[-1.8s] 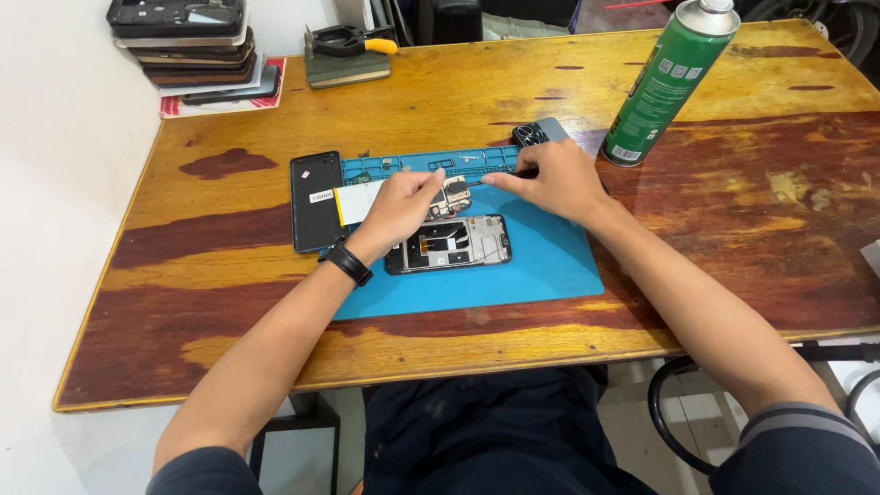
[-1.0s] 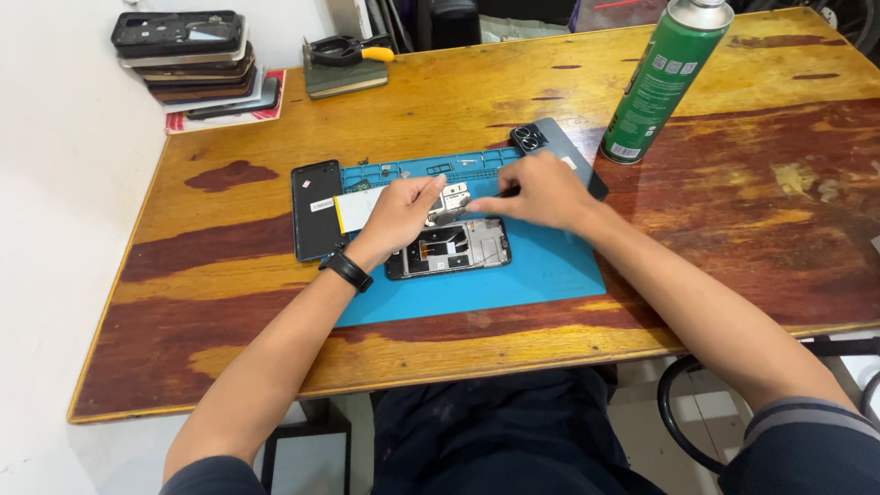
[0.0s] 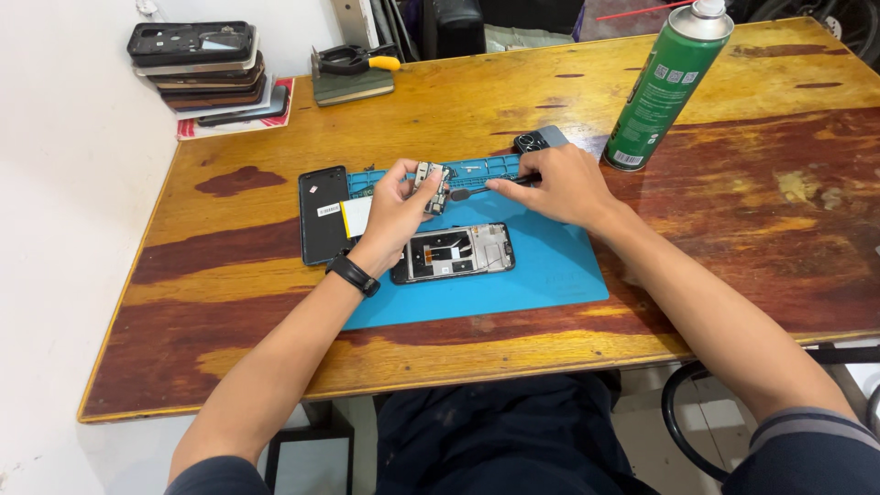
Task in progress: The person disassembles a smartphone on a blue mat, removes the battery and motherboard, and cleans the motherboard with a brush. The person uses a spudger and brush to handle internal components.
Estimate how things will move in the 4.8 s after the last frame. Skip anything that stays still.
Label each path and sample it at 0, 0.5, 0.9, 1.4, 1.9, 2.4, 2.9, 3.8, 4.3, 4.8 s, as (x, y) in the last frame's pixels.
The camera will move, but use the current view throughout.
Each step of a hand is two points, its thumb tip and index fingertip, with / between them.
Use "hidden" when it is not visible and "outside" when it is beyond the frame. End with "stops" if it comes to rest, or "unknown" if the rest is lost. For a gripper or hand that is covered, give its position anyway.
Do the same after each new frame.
black cleaning toothbrush: (505, 183) (504, 181) (504, 177) (503, 177) (503, 178) (508, 162) (507, 174) (509, 164) (507, 165) (506, 173)
right hand: (493, 189)/(525, 182) (493, 187)/(526, 184) (492, 185)/(528, 171) (494, 181)/(528, 176) (492, 184)/(526, 179) (498, 165)/(533, 163) (496, 176)/(541, 186) (501, 171)/(526, 169) (499, 168)/(528, 168) (495, 177)/(532, 174)

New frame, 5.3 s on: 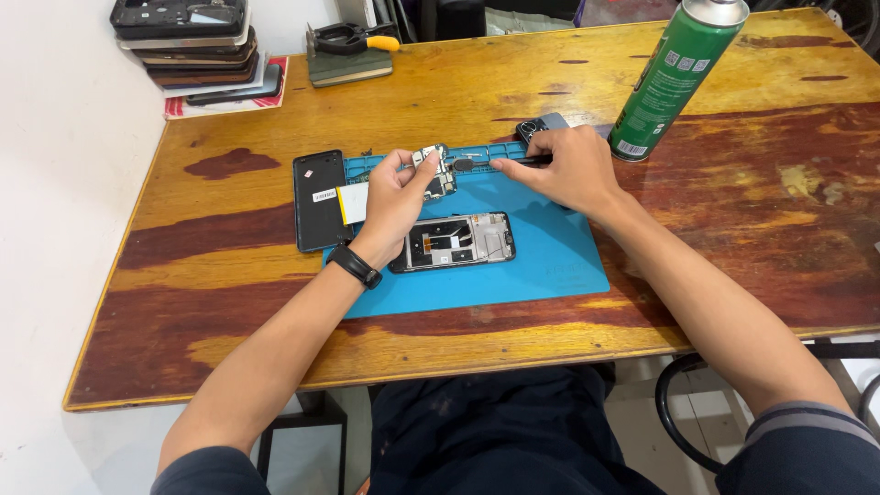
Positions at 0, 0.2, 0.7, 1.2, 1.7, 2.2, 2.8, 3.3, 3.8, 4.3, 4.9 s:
right hand: (498, 167)/(536, 165) (498, 167)/(535, 164) (497, 168)/(534, 164) (498, 168)/(535, 165) (497, 171)/(534, 167) (501, 152)/(539, 144) (502, 160)/(539, 162) stops

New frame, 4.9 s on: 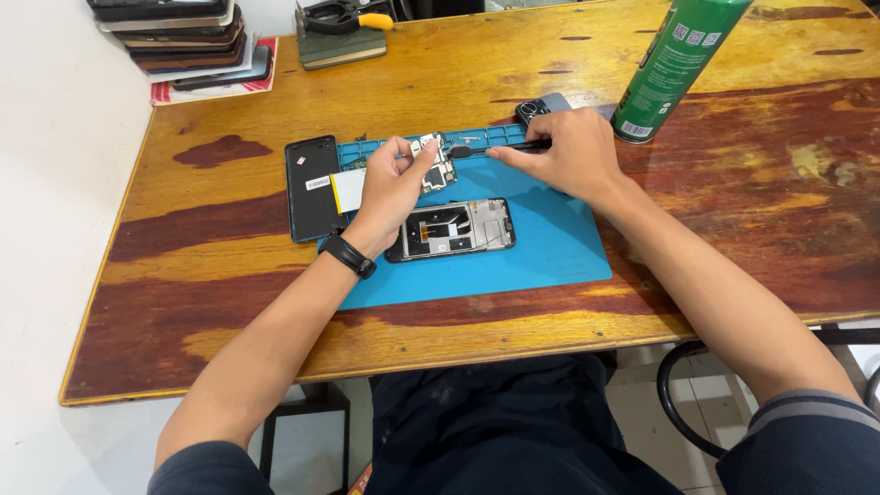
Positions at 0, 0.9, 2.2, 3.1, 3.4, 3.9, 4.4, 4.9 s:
phone motherboard: (433, 161) (435, 163) (428, 156) (459, 156) (468, 160) (474, 160) (469, 172) (467, 169)
black cleaning toothbrush: (506, 147) (503, 152) (512, 140) (505, 126) (498, 125) (505, 125) (496, 136) (489, 170)
left hand: (433, 144)/(418, 166) (434, 147)/(426, 163) (429, 143)/(429, 139) (453, 182)/(470, 178) (458, 188)/(477, 183) (464, 173)/(444, 121) (476, 176)/(459, 174) (467, 179)/(465, 167)
right hand: (496, 155)/(535, 147) (493, 148)/(532, 153) (508, 133)/(543, 152) (510, 130)/(528, 131) (486, 165)/(486, 163) (490, 162)/(493, 167) (489, 165)/(484, 166) (492, 177)/(488, 158)

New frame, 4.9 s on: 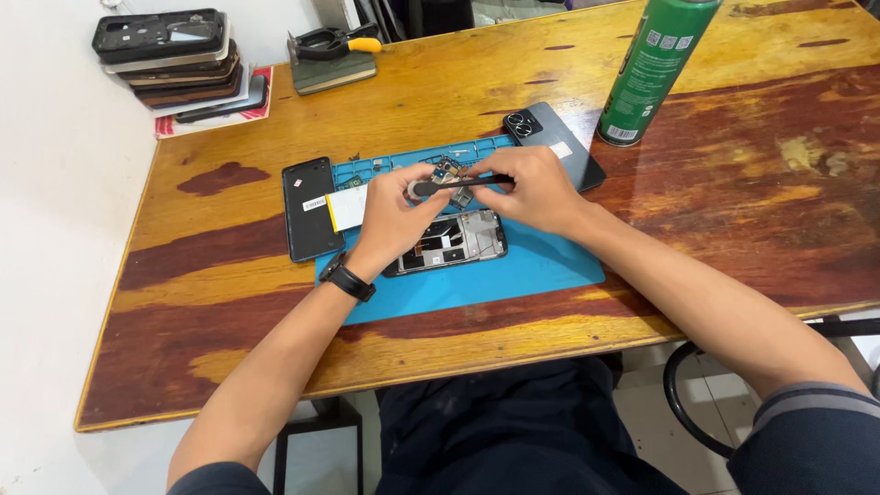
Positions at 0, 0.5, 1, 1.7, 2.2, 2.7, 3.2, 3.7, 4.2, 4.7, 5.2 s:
phone motherboard: (451, 182) (426, 151) (430, 152) (409, 135) (422, 143) (424, 146) (423, 149) (423, 156) (421, 160) (420, 161) (410, 154)
black cleaning toothbrush: (472, 182) (474, 149) (468, 162) (467, 164) (465, 168) (466, 166) (465, 167) (462, 170) (463, 171) (470, 164) (469, 165)
left hand: (451, 191)/(450, 180) (416, 155)/(424, 145) (409, 151)/(426, 150) (383, 140)/(402, 136) (397, 145)/(417, 150) (400, 150)/(418, 152) (397, 150)/(412, 154) (400, 153)/(414, 161) (398, 152)/(414, 160) (411, 156)/(423, 158) (398, 151)/(411, 156)
right hand: (474, 188)/(470, 170) (480, 148)/(499, 153) (472, 161)/(492, 170) (472, 164)/(494, 172) (468, 168)/(490, 172) (471, 165)/(492, 170) (471, 168)/(492, 173) (468, 173)/(487, 174) (466, 173)/(488, 177) (474, 162)/(495, 174) (472, 163)/(495, 178)

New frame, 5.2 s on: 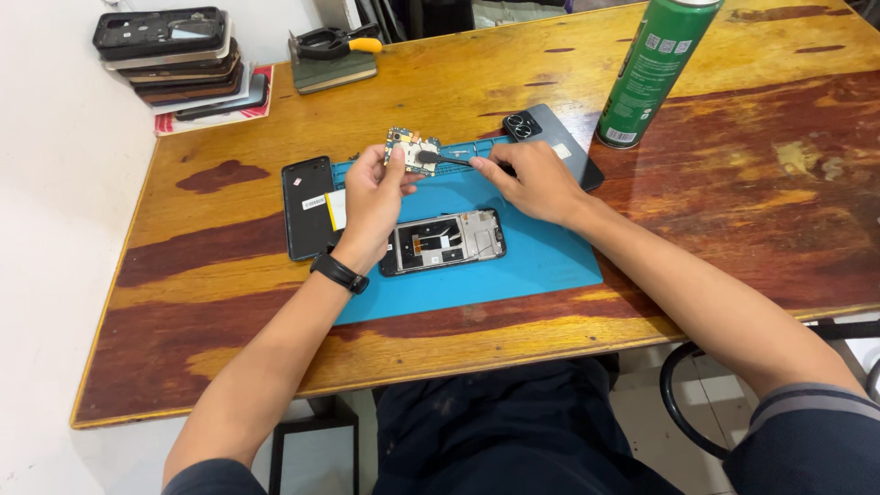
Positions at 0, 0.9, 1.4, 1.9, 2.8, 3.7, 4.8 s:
left hand: (399, 149)/(412, 154) (403, 145)/(416, 150) (396, 139)/(412, 149) (394, 138)/(407, 151) (397, 141)/(409, 153) (403, 144)/(414, 156) (424, 164)/(428, 151)

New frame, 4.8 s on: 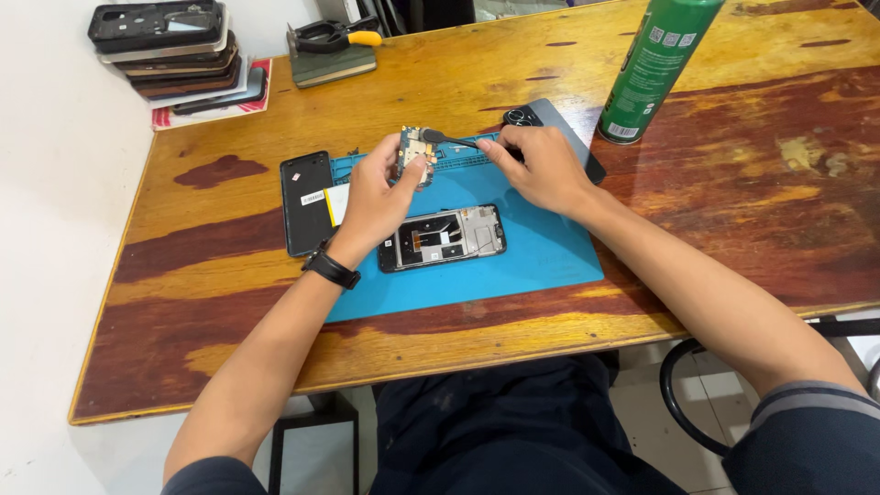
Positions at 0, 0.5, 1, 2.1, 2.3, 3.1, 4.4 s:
phone motherboard: (417, 155) (417, 156) (415, 154) (406, 151) (424, 165) (398, 137) (427, 157)
left hand: (423, 159)/(428, 146) (423, 160)/(428, 150) (423, 159)/(431, 151) (417, 157)/(422, 147) (433, 171)/(439, 158) (406, 143)/(411, 134) (404, 140)/(434, 149)

